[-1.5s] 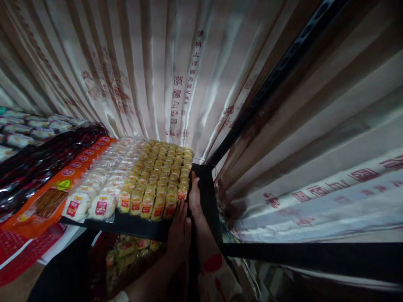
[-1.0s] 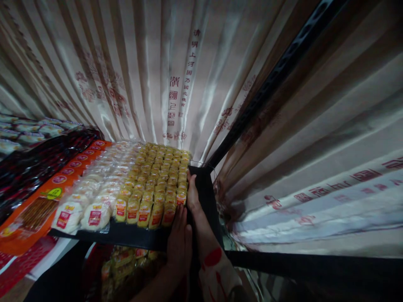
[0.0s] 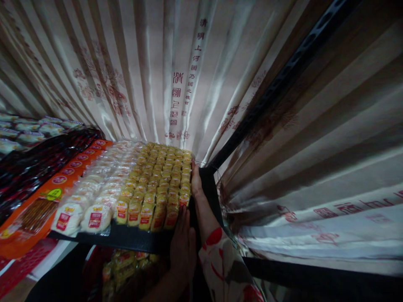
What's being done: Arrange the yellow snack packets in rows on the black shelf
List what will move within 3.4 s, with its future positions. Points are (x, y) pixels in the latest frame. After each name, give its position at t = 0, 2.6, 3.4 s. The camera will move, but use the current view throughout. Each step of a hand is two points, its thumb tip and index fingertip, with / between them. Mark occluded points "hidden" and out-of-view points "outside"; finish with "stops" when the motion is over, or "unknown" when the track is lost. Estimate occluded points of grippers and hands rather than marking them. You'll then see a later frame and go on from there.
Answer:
yellow snack packet with red label: hidden (155, 296) (178, 286)
left hand: (190, 229)/(188, 212) outside/(146, 293) (183, 266)/(200, 261)
right hand: (199, 163)/(188, 158) (165, 297)/(157, 288) (176, 291)/(174, 277)

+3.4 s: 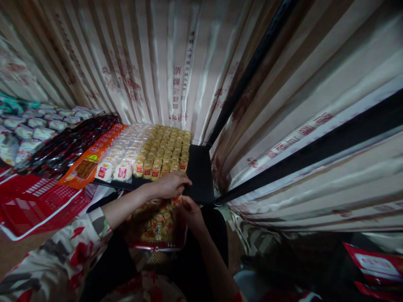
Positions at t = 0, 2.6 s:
left hand: (181, 187)/(192, 187) (164, 221)/(164, 222)
right hand: (177, 203)/(176, 200) (168, 224)/(162, 213)

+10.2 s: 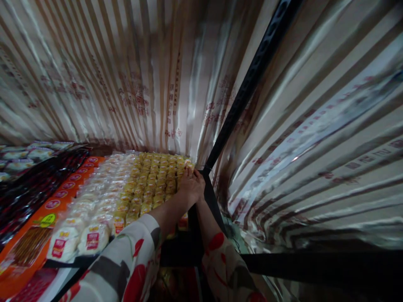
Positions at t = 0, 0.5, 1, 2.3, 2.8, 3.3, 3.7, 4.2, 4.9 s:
yellow snack packet with red label: hidden hidden hidden hidden hidden hidden (185, 291) (190, 264) (205, 201)

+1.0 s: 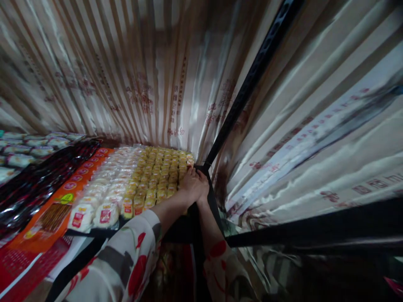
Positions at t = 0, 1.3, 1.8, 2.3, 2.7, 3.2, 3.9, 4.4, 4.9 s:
yellow snack packet with red label: hidden hidden hidden hidden (183, 261) (189, 239) (204, 190) (203, 170) (198, 162)
right hand: (197, 178)/(196, 171) (167, 253)/(166, 245) (169, 248)/(165, 248) (174, 263)/(170, 250) (185, 264)/(185, 243) (196, 248)/(196, 239) (203, 196)/(205, 188) (205, 176)/(207, 171) (200, 167)/(202, 164)

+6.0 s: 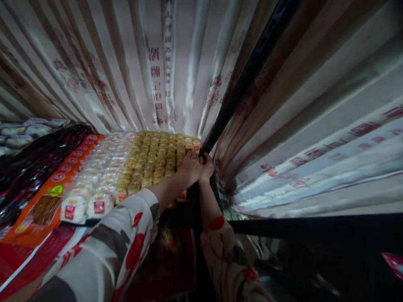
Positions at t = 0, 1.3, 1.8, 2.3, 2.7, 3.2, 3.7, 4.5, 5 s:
yellow snack packet with red label: hidden hidden hidden (162, 240) (173, 237) (202, 176) (195, 155) (191, 153) hidden
right hand: (201, 158)/(203, 153) (168, 245)/(164, 244) (171, 238)/(165, 232) (168, 248)/(164, 235) (176, 247)/(176, 230) (201, 182)/(204, 172) (196, 160)/(197, 153) (193, 157)/(193, 148) (194, 157)/(193, 146)

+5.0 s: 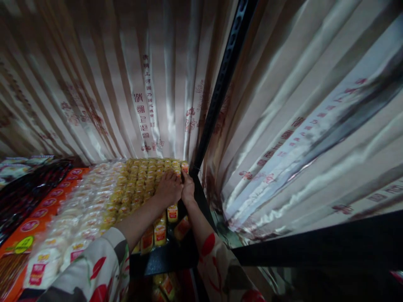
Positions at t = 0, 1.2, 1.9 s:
left hand: (182, 185)/(181, 181) outside (184, 243)/(181, 230)
right hand: (183, 180)/(181, 169) outside (193, 235)/(194, 222)

